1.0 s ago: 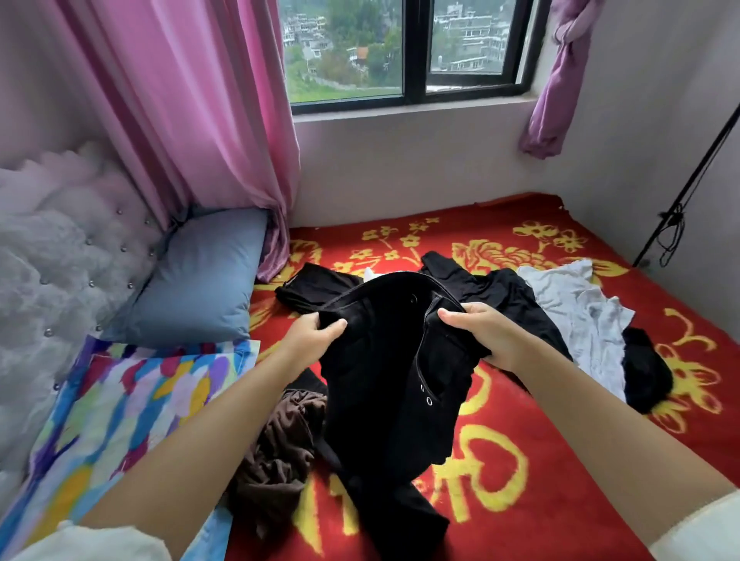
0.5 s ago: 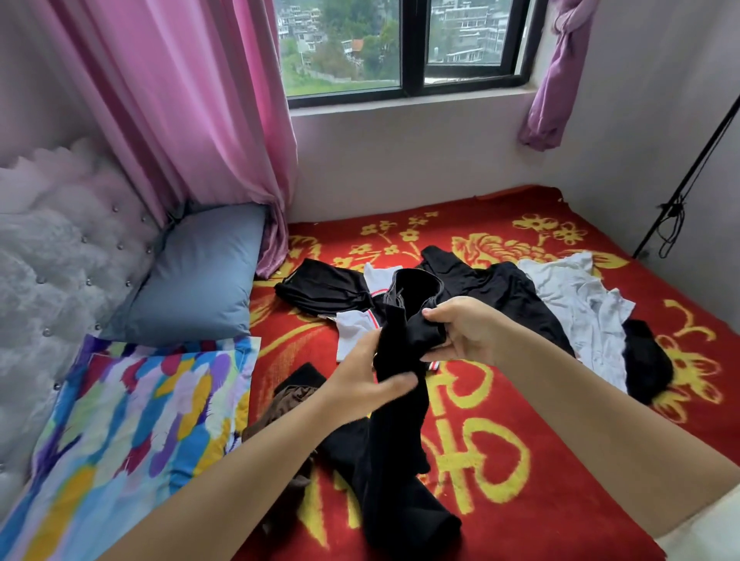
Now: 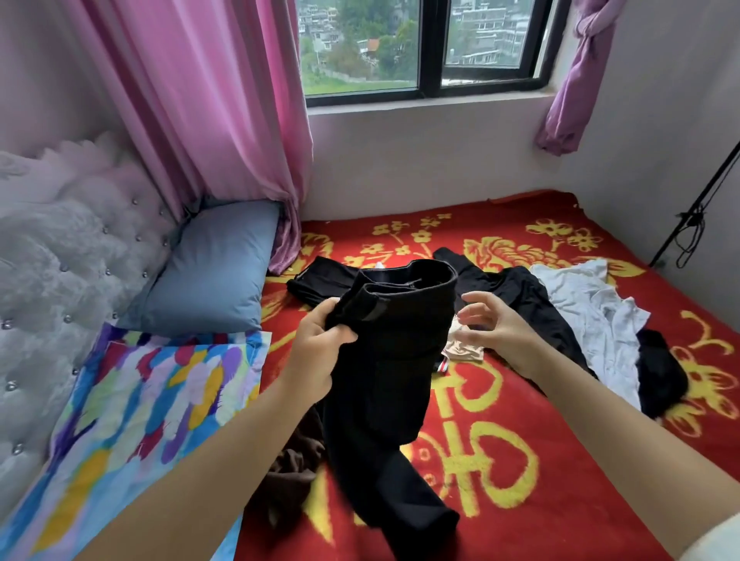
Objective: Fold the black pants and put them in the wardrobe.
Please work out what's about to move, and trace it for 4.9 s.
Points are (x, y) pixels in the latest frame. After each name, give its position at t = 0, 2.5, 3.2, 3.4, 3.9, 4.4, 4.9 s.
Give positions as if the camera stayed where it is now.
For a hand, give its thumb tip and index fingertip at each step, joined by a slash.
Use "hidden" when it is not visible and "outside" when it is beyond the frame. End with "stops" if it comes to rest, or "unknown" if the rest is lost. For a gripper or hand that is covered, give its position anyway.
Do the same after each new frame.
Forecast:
black pants: (384, 387) (483, 4) (509, 491) outside outside (458, 467) (443, 447)
left hand: (361, 335)/(366, 312) outside (452, 500)/(459, 496) outside outside (420, 395)/(424, 400) (416, 382)/(399, 382)
right hand: (447, 335)/(450, 306) outside (557, 502)/(557, 467) outside outside (484, 417)/(490, 406) (470, 412)/(483, 401)

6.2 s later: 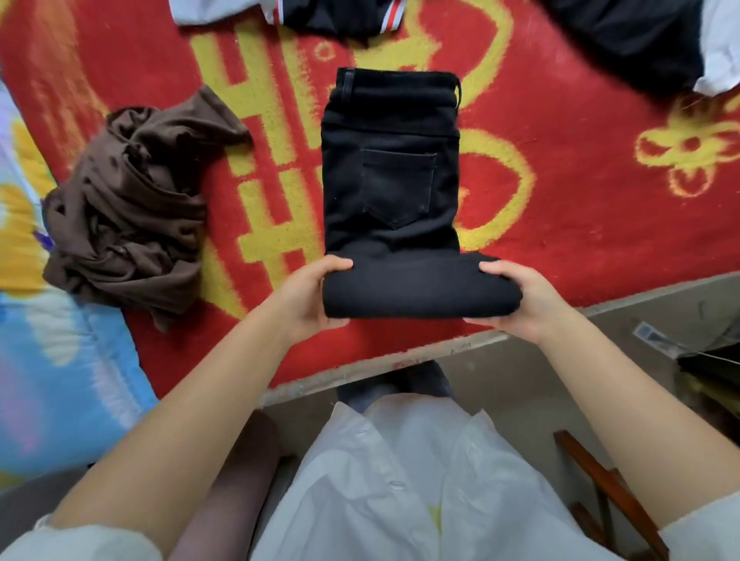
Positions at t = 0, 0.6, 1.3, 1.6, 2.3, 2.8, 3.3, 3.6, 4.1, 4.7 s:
black pants: (395, 214) (394, 139) (392, 239) (324, 384) outside outside outside outside outside outside
left hand: (355, 270)/(360, 274) (364, 180)/(325, 165) (359, 261)/(344, 249) (307, 395)/(280, 377) outside outside outside outside outside outside
right hand: (468, 263)/(459, 267) (420, 175)/(437, 150) (426, 235)/(424, 241) (369, 327)/(372, 321) outside outside outside outside unknown

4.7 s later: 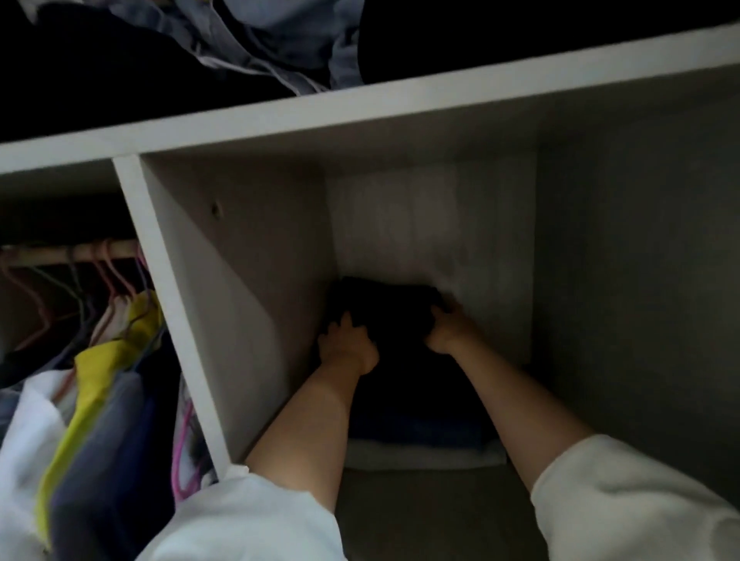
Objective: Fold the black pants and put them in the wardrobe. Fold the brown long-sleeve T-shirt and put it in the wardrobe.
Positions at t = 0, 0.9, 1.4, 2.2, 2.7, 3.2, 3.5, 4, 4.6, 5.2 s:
black pants: (399, 347) (386, 367) (360, 433) hidden hidden hidden hidden hidden hidden hidden
left hand: (374, 342)/(363, 319) (357, 390)/(358, 353) outside unknown
right hand: (420, 334)/(427, 305) (434, 405)/(432, 358) outside unknown

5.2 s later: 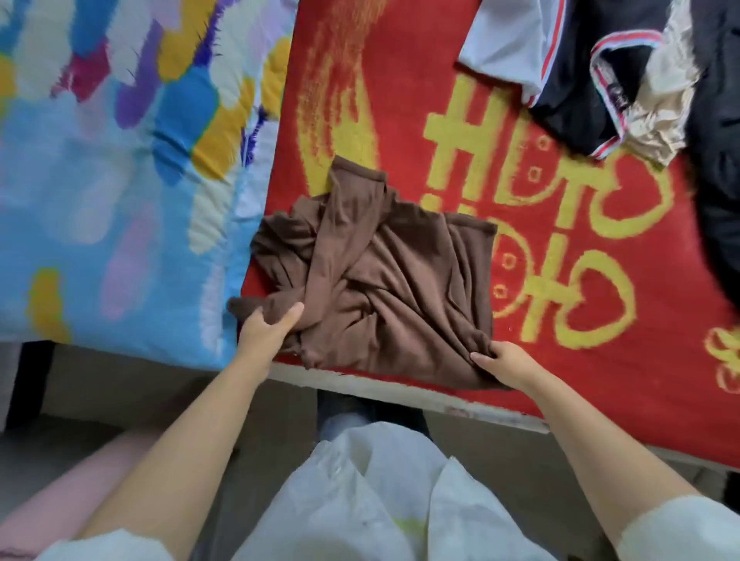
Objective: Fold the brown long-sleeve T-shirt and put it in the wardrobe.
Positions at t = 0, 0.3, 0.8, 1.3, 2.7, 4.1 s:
brown long-sleeve T-shirt: (376, 289) (368, 273) (364, 310) (363, 303) (618, 155) (541, 423)
left hand: (294, 303)/(278, 305) (208, 264)/(207, 251) (255, 407)/(233, 403) (307, 264)/(277, 241) unknown
right hand: (471, 354)/(479, 367) (530, 324)/(502, 287) (468, 364)/(471, 354) (434, 299)/(426, 297) unknown

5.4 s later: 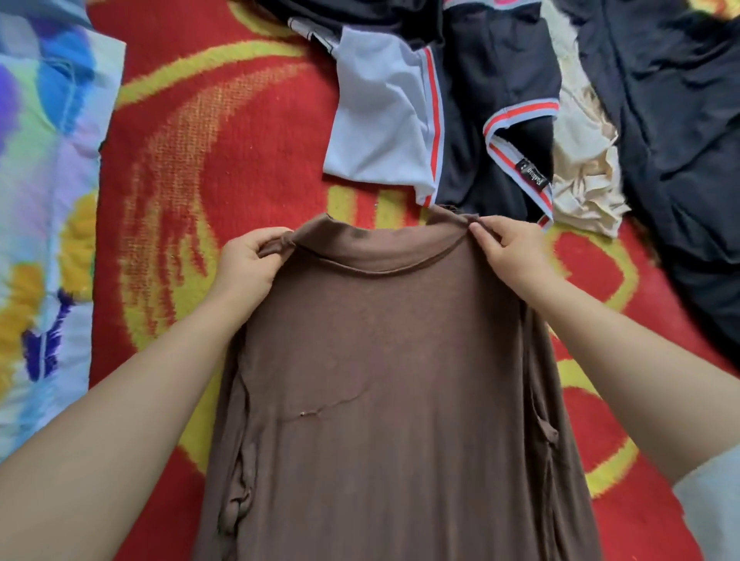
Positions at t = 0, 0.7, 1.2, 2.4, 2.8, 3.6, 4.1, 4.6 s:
brown long-sleeve T-shirt: (393, 405) (393, 367) (384, 412) (343, 470) (345, 476) (397, 423) (397, 413) (394, 409)
left hand: (288, 249)/(295, 227) (309, 208)/(274, 195) (251, 314)/(204, 282) outside outside (262, 507)/(253, 476) (206, 432)/(215, 402) (204, 420)/(212, 400)
right hand: (475, 219)/(470, 217) (462, 196)/(479, 198) (397, 314)/(391, 287) (295, 491)/(278, 428) (300, 477)/(284, 427) (458, 515)/(462, 498) (474, 552)/(462, 531) outside

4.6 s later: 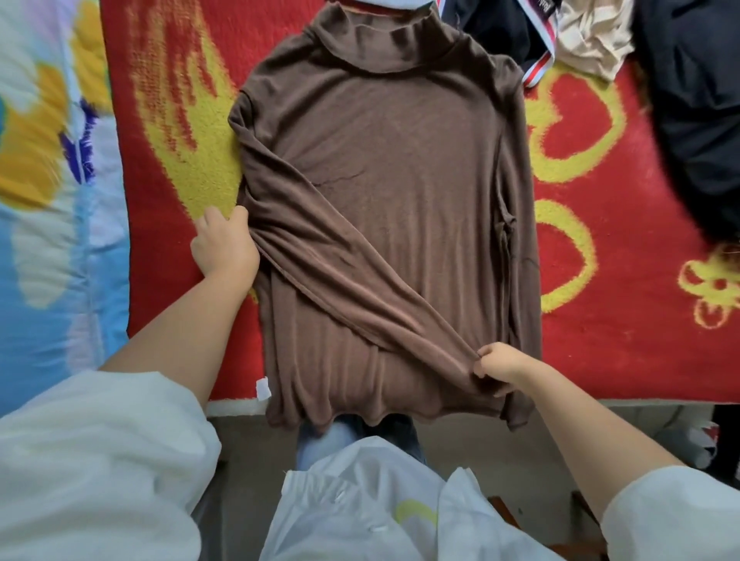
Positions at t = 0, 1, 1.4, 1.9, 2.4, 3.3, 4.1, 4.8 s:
brown long-sleeve T-shirt: (387, 231) (386, 232) (376, 226) (392, 228) (383, 220) (383, 250) (385, 241) (396, 223)
left hand: (227, 228)/(231, 218) (232, 247)/(243, 231) (211, 242)/(222, 227) (232, 243)/(208, 222) (216, 291)/(212, 293) (246, 405)/(250, 399) (339, 385)/(334, 346) (420, 329)/(414, 303)
right hand: (480, 372)/(470, 366) (237, 122)/(255, 131) (243, 100)/(226, 87) (289, 148)/(302, 117) (406, 306)/(412, 289) (465, 383)/(468, 380) (480, 386)/(481, 387) (559, 381)/(556, 392)

